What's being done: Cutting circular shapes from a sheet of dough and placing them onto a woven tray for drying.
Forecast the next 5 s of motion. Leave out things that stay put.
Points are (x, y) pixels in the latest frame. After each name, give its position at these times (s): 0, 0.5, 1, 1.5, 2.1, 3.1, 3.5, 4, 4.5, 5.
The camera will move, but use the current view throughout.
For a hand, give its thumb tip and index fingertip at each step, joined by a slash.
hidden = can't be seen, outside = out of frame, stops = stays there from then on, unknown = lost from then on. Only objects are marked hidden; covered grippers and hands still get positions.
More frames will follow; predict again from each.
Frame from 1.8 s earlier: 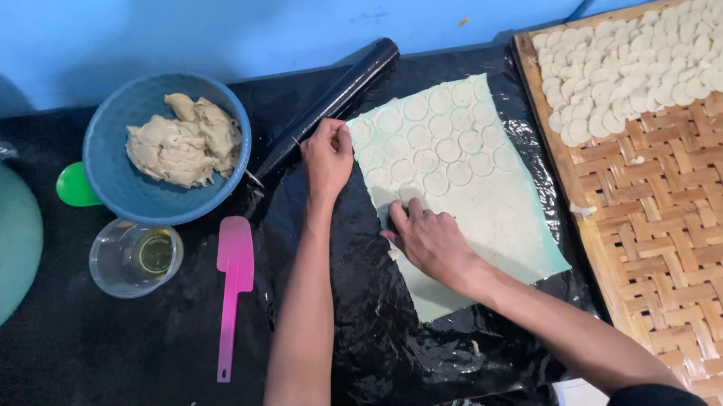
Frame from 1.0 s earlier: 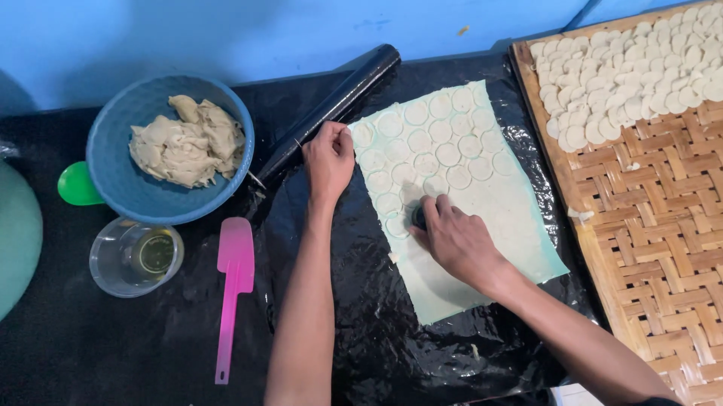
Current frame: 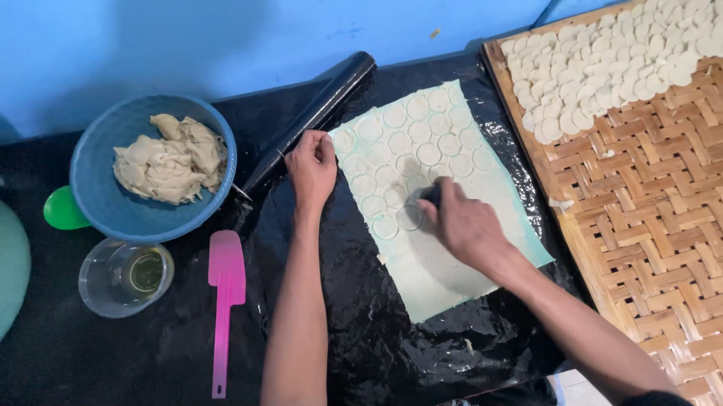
small dark round cutter: (430, 196) (428, 205) (424, 205) (454, 189) (448, 192) (472, 185) (466, 182) (466, 183) (500, 175) (487, 174)
right hand: (421, 204)/(438, 197) (411, 215)/(435, 201) (416, 211)/(437, 194) (443, 198)/(462, 185) (434, 198)/(462, 193) (462, 193)/(484, 176) (455, 185)/(483, 183) (457, 190)/(478, 181) (487, 183)/(511, 164) (472, 181)/(498, 178)

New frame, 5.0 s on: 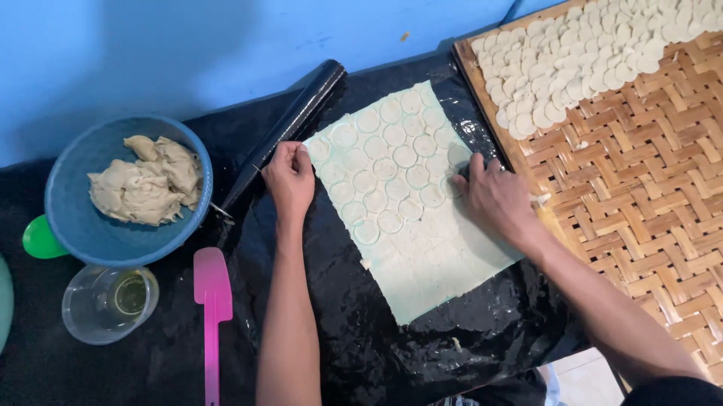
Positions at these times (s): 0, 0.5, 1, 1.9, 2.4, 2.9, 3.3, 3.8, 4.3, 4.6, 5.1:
small dark round cutter: (467, 171) (479, 282) (472, 294) (374, 242) (374, 240) (398, 231) (394, 233) (395, 229) (421, 221) (415, 216) (414, 218)
right hand: (452, 179)/(478, 174) (473, 281)/(482, 278) (470, 298)/(478, 281) (364, 256)/(387, 235) (365, 257)/(381, 227) (392, 246)/(408, 225) (386, 249)/(399, 221) (387, 242)/(408, 224) (413, 236)/(431, 215) (403, 225)/(429, 212) (406, 230)/(427, 212)

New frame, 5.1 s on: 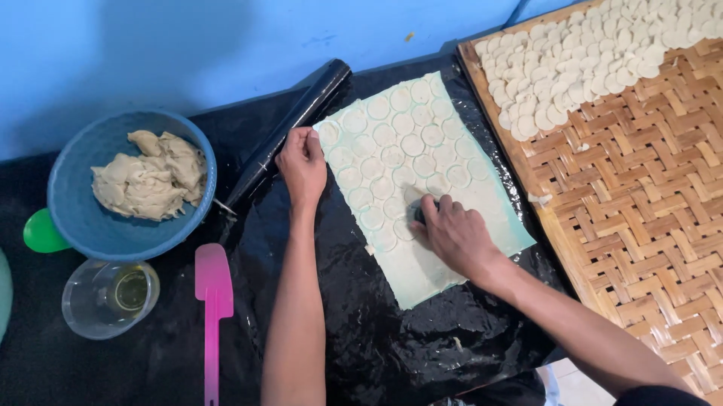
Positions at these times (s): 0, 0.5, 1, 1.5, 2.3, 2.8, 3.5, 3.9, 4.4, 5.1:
small dark round cutter: (420, 212) (453, 203) (446, 205) (444, 201) (466, 194) (504, 179) (482, 180) (518, 197) (465, 264) (378, 234)
dough sheet on green plastic mat: (421, 187) (423, 188) (422, 190) (421, 186) (420, 187) (417, 184) (415, 183) (416, 183) (421, 171) (412, 167)
left hand: (314, 132)/(314, 137) (314, 131)/(314, 137) (314, 134)/(313, 138) (313, 132)/(314, 136) (312, 133)/(313, 137) (304, 132)/(306, 133) (303, 132)/(305, 135) (304, 132)/(306, 134) (310, 125)/(316, 110) (317, 129)/(316, 118)
right hand: (413, 225)/(434, 207) (441, 218)/(464, 198) (435, 218)/(456, 199) (432, 208)/(456, 196) (454, 202)/(478, 188) (495, 178)/(519, 178) (470, 189)/(495, 183) (504, 196)/(525, 195) (460, 266)/(474, 250) (370, 249)/(391, 226)

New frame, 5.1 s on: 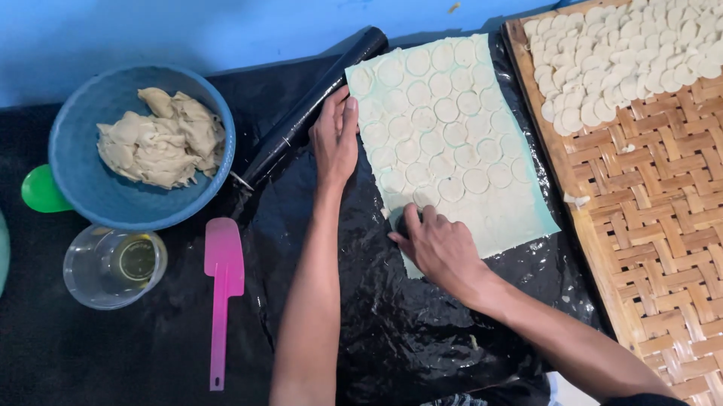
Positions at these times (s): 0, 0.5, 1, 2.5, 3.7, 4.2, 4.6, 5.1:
small dark round cutter: (404, 222) (404, 222) (420, 251) (434, 222) (445, 247) (436, 244) (446, 235) (457, 213)
left hand: (352, 101)/(349, 89) (357, 102)/(351, 89) (361, 102)/(353, 89) (356, 116)/(349, 91) stops
right hand: (394, 237)/(418, 214) (395, 241)/(412, 212) (410, 265)/(427, 237) (427, 238)/(438, 208) (436, 260)/(451, 235) (431, 257)/(451, 233) (438, 249)/(453, 233) (446, 226)/(471, 211)

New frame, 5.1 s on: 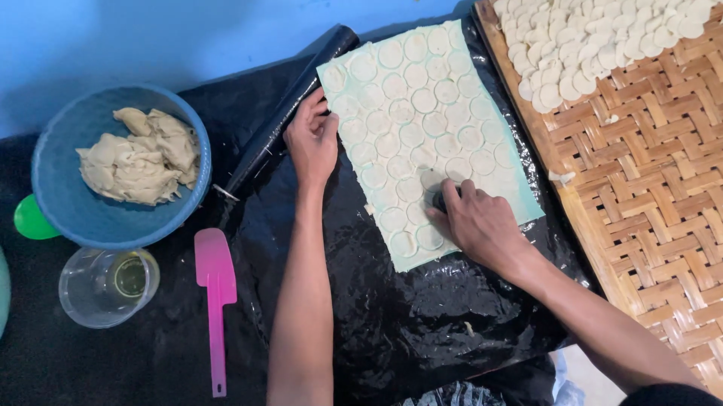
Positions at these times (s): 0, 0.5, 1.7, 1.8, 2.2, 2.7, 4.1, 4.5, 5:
small dark round cutter: (439, 198) (438, 197) (446, 222) (445, 223) (463, 211) (466, 191) (470, 218) (469, 220) (503, 186)
right hand: (430, 212)/(454, 195) (426, 210)/(447, 188) (436, 232)/(460, 215) (436, 234)/(454, 214) (454, 216)/(472, 205) (452, 200)/(482, 185) (458, 227)/(486, 210) (458, 233)/(477, 212) (490, 194)/(514, 172)

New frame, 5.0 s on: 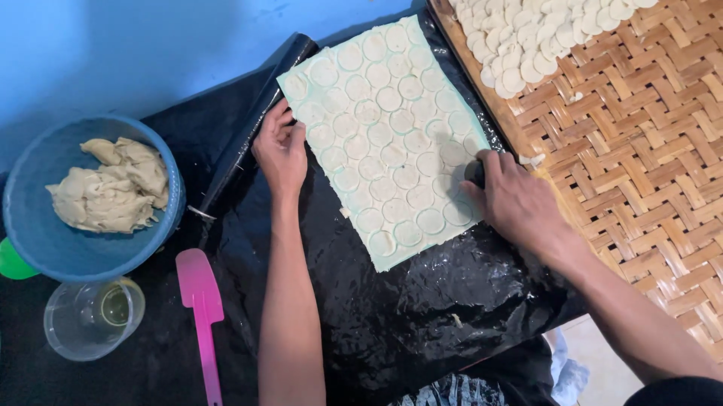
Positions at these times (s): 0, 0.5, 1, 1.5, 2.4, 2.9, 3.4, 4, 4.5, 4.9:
small dark round cutter: (474, 174) (464, 170) (463, 169) (470, 196) (489, 169) (459, 124) (432, 84) stops
dough sheet on green plastic mat: (394, 141) (392, 142) (392, 140) (396, 144) (398, 150) (387, 167) (387, 173) (394, 177) (385, 168) (394, 158)
pink spatula: (201, 316) (201, 316) (201, 316) (201, 316) (201, 316) (201, 316) (201, 316) (201, 310) (433, 183) (437, 168)
left hand: (301, 124)/(289, 98) (300, 125)/(288, 101) (299, 126)/(287, 101) (302, 125)/(289, 100) (310, 137)/(285, 103) (286, 185)/(289, 164) (288, 199)/(303, 177) (306, 201)/(305, 172) (306, 183)/(318, 158) (314, 174)/(325, 150)
right hand: (462, 183)/(484, 159) (452, 182)/(475, 167) (452, 178)/(480, 166) (461, 209)/(485, 192) (480, 172)/(503, 168) (428, 85)/(445, 42) (222, 359)/(199, 343) (238, 339)/(228, 316) (444, 206)/(438, 187) (446, 186)/(439, 166)

